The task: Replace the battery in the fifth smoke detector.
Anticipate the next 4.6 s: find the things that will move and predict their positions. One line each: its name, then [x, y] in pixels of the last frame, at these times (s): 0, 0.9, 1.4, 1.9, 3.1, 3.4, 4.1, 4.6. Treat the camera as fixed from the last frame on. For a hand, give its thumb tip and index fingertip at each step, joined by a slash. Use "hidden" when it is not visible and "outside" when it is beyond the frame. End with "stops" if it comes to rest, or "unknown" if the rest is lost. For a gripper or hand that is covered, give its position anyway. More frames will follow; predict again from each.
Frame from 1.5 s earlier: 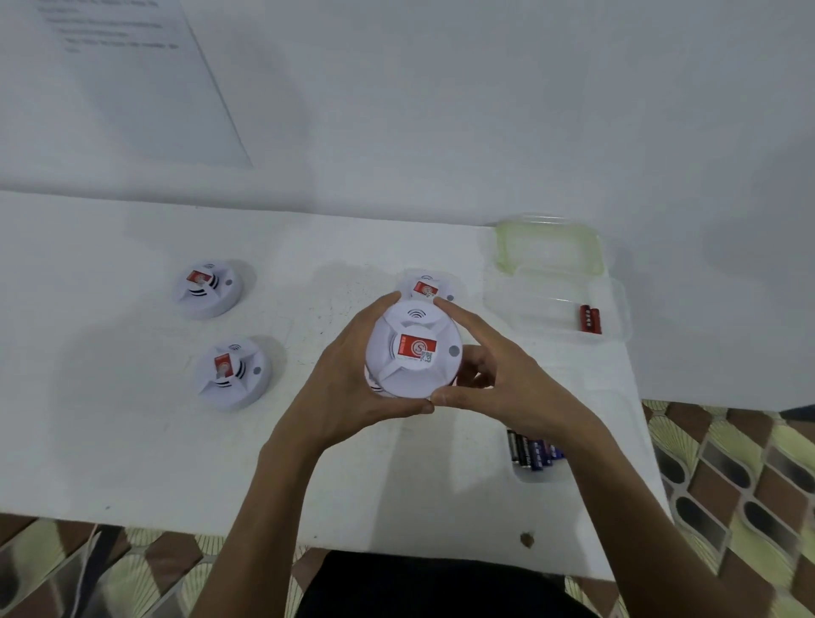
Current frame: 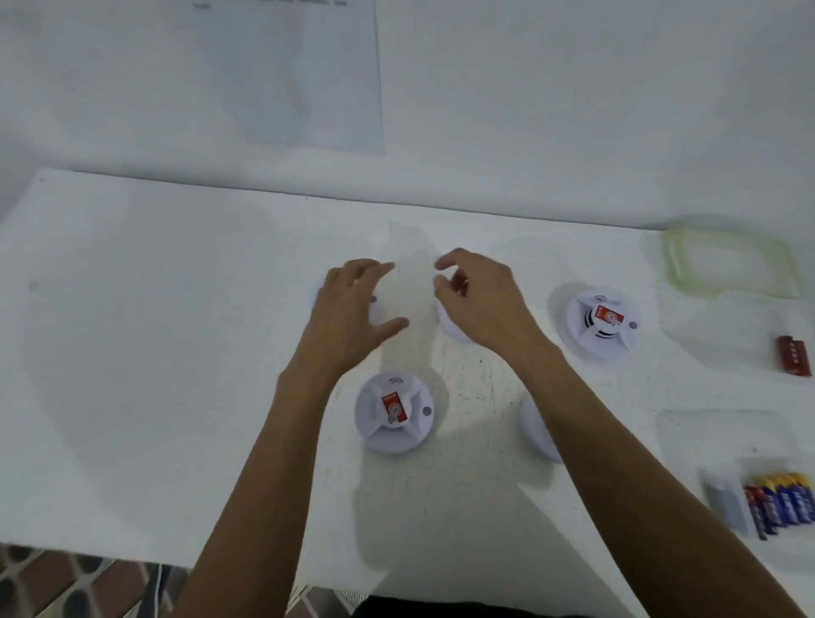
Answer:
white round smoke detector: [353, 306] [428, 299] [728, 363] outside outside [770, 379] [758, 383] [783, 389]
blue and yellow battery: hidden hidden hidden hidden outside [814, 409] [801, 412] outside
blue and yellow battery: hidden hidden hidden hidden outside [769, 387] [758, 391] [782, 398]
left hand: [408, 321]/[388, 263] [459, 348]/[415, 249] [772, 421]/[666, 302] outside outside [797, 424]/[736, 318] [787, 429]/[723, 327] outside/[743, 327]
right hand: [440, 274]/[437, 264] [483, 299]/[464, 283] [744, 399]/[751, 318] outside outside outside/[811, 371] [702, 410]/[674, 393] [798, 393]/[802, 388]

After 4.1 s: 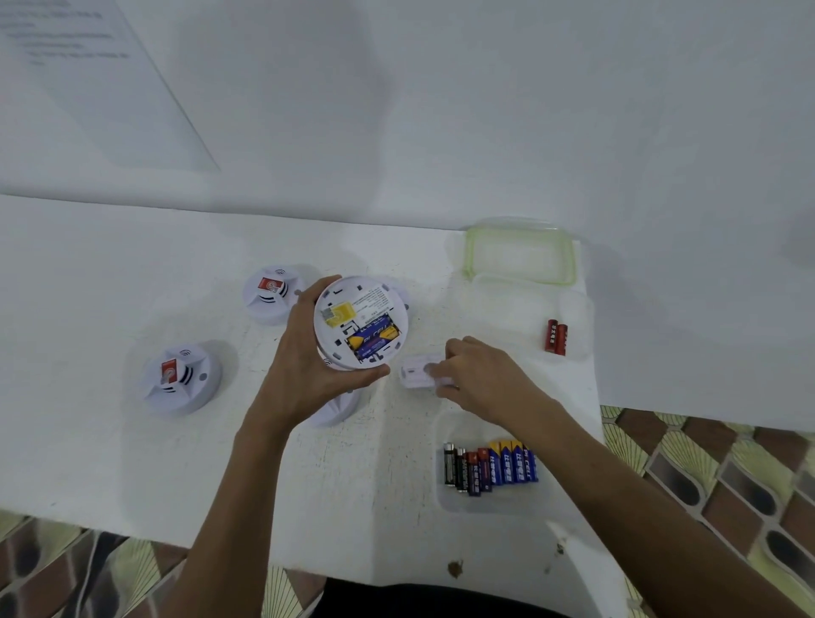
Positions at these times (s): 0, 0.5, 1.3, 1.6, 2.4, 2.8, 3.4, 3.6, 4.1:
white round smoke detector: [360, 322] [372, 325] [389, 333] [392, 339] [396, 366] [401, 372] [414, 398] [404, 393] [386, 381]
white detector cover plate: [424, 371] [455, 408] stops
blue and yellow battery: [378, 343] [389, 347] [405, 355] [415, 358] [448, 466] stops
blue and yellow battery: [371, 331] [383, 336] [398, 347] [405, 354] [407, 382] [413, 390] [441, 429] [449, 441] [467, 468]
left hand: [388, 363]/[346, 279] [396, 359]/[362, 279] [401, 364]/[379, 292] [424, 370]/[391, 296] [422, 404]/[395, 326] [430, 417]/[391, 325] [442, 445]/[423, 344] [433, 445]/[404, 342] [409, 437]/[375, 335]
right hand: [433, 375]/[423, 364] [415, 336]/[423, 333] [415, 341]/[427, 338] [424, 351]/[436, 351] [456, 447]/[450, 447] [438, 397]/[425, 391] [423, 418]/[403, 412] [427, 399]/[422, 393] [463, 453]/[469, 449]

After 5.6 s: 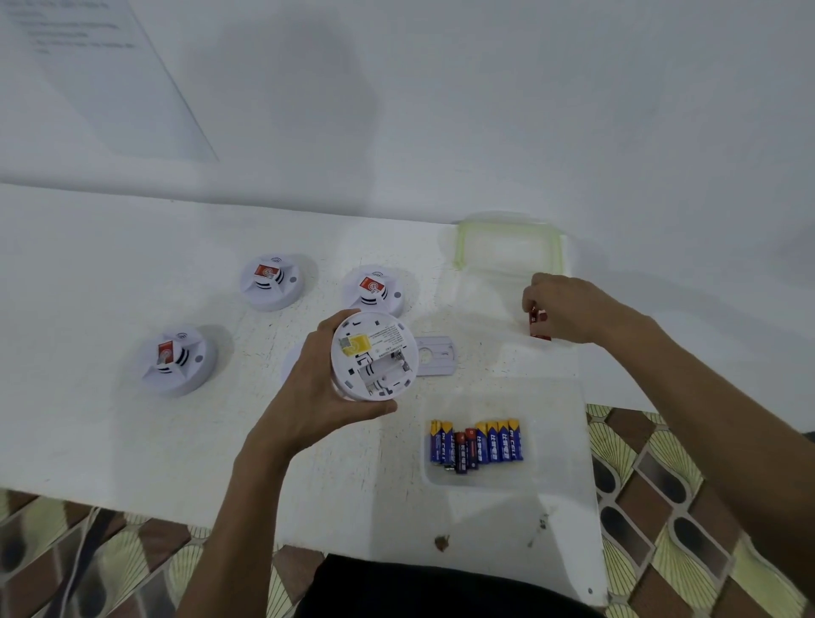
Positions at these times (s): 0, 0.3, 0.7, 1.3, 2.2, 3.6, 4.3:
white round smoke detector: [374, 356] [377, 354] [388, 348] [388, 352] [379, 347] [383, 332] [371, 337]
red battery: [535, 320] [513, 302] [417, 347] [405, 361] [385, 359] [394, 343] [378, 351]
red battery: [545, 329] [545, 329] [545, 329] [545, 329] [545, 329] [408, 350] [386, 361]
left hand: [395, 405]/[365, 311] [399, 403]/[366, 310] [413, 397]/[381, 302] [412, 396]/[383, 303] [399, 397]/[366, 302] [409, 374]/[370, 291] [392, 378]/[353, 298]
right hand: [534, 322]/[529, 311] [525, 301]/[525, 295] [427, 349]/[425, 336] [410, 378]/[386, 362] [537, 326]/[522, 310] [422, 343]/[427, 324] [409, 355]/[406, 339]

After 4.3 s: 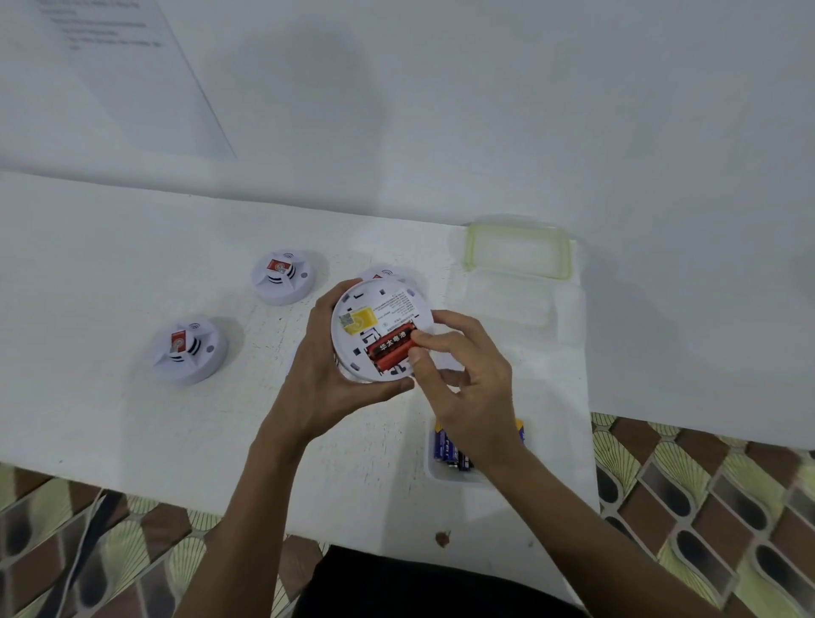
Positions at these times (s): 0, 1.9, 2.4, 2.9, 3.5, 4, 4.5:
white round smoke detector: [382, 329] hidden [380, 335] [379, 334] [379, 335] [378, 324] [420, 318]
right hand: [418, 349]/[415, 333] [359, 345]/[384, 312] [366, 353]/[377, 316] [364, 355]/[379, 317] [354, 343]/[381, 303] [374, 339]/[387, 292] [459, 318]/[446, 268]

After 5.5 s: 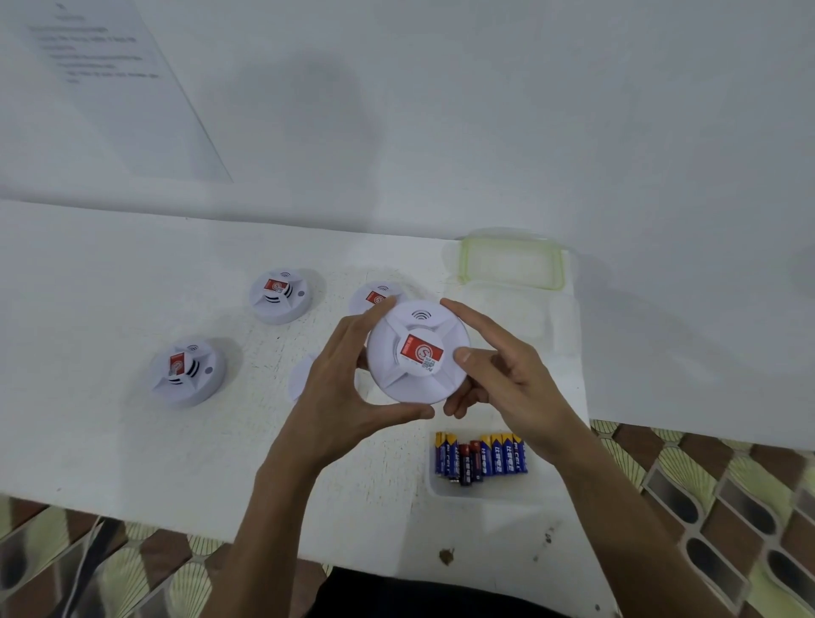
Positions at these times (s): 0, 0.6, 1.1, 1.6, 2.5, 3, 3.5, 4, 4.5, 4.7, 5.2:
white round smoke detector: [419, 352] [417, 356] [415, 356] [416, 358] [415, 359] [415, 361] [414, 361] [413, 363] [396, 359] [363, 353] [203, 309]
left hand: [430, 383]/[402, 307] [422, 386]/[396, 312] [434, 414]/[395, 308] [432, 416]/[393, 304] [426, 398]/[403, 319] [430, 419]/[391, 308] [430, 422]/[391, 309] [427, 423]/[390, 308] [406, 414]/[372, 303] [366, 405]/[334, 300] [189, 352]/[171, 277]
right hand: [460, 350]/[444, 302] [458, 354]/[443, 306] [441, 401]/[445, 305] [437, 403]/[442, 307] [438, 403]/[443, 310] [435, 403]/[441, 307] [435, 405]/[441, 310] [434, 405]/[441, 311] [413, 409]/[423, 307] [377, 396]/[388, 305] [199, 342]/[228, 280]

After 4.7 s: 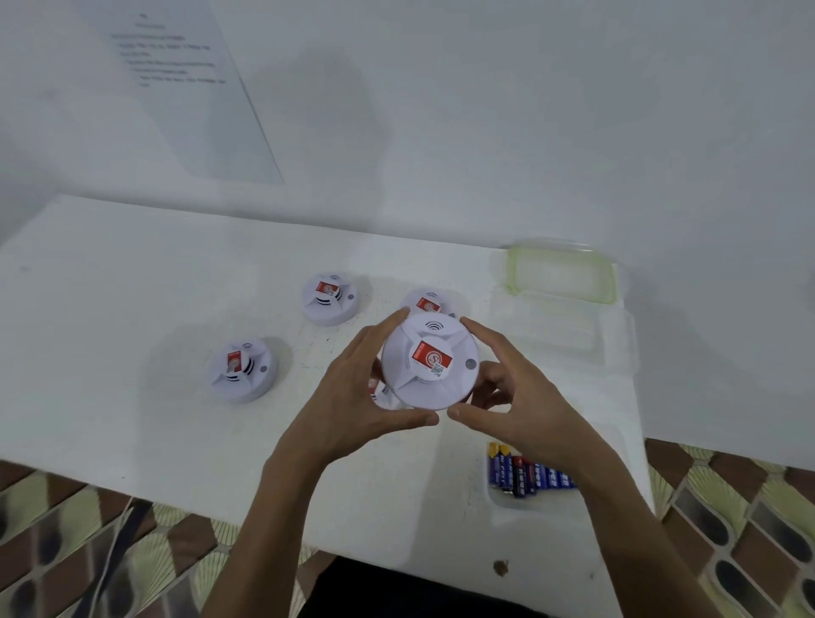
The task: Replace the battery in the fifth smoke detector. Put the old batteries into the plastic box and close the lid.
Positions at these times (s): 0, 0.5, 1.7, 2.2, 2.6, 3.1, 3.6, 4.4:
white round smoke detector: [430, 361] [269, 310] [233, 286] stops
clear lid with green rim: [560, 274] [560, 274] [560, 274] [560, 274] [560, 274] [560, 274] [558, 272] [568, 245]
left hand: [438, 413]/[408, 307] [259, 351]/[243, 278] [225, 307]/[210, 267] [211, 306]/[206, 276] [288, 293]/[284, 266] [464, 271]/[460, 249] [507, 271]/[498, 249] [513, 243]/[505, 225]
right hand: [448, 404]/[460, 315] [268, 342]/[295, 283] [225, 302]/[248, 268] [234, 293]/[248, 267] [312, 278]/[322, 261] [516, 261]/[518, 243] [614, 280]/[615, 265] [640, 253]/[638, 241]

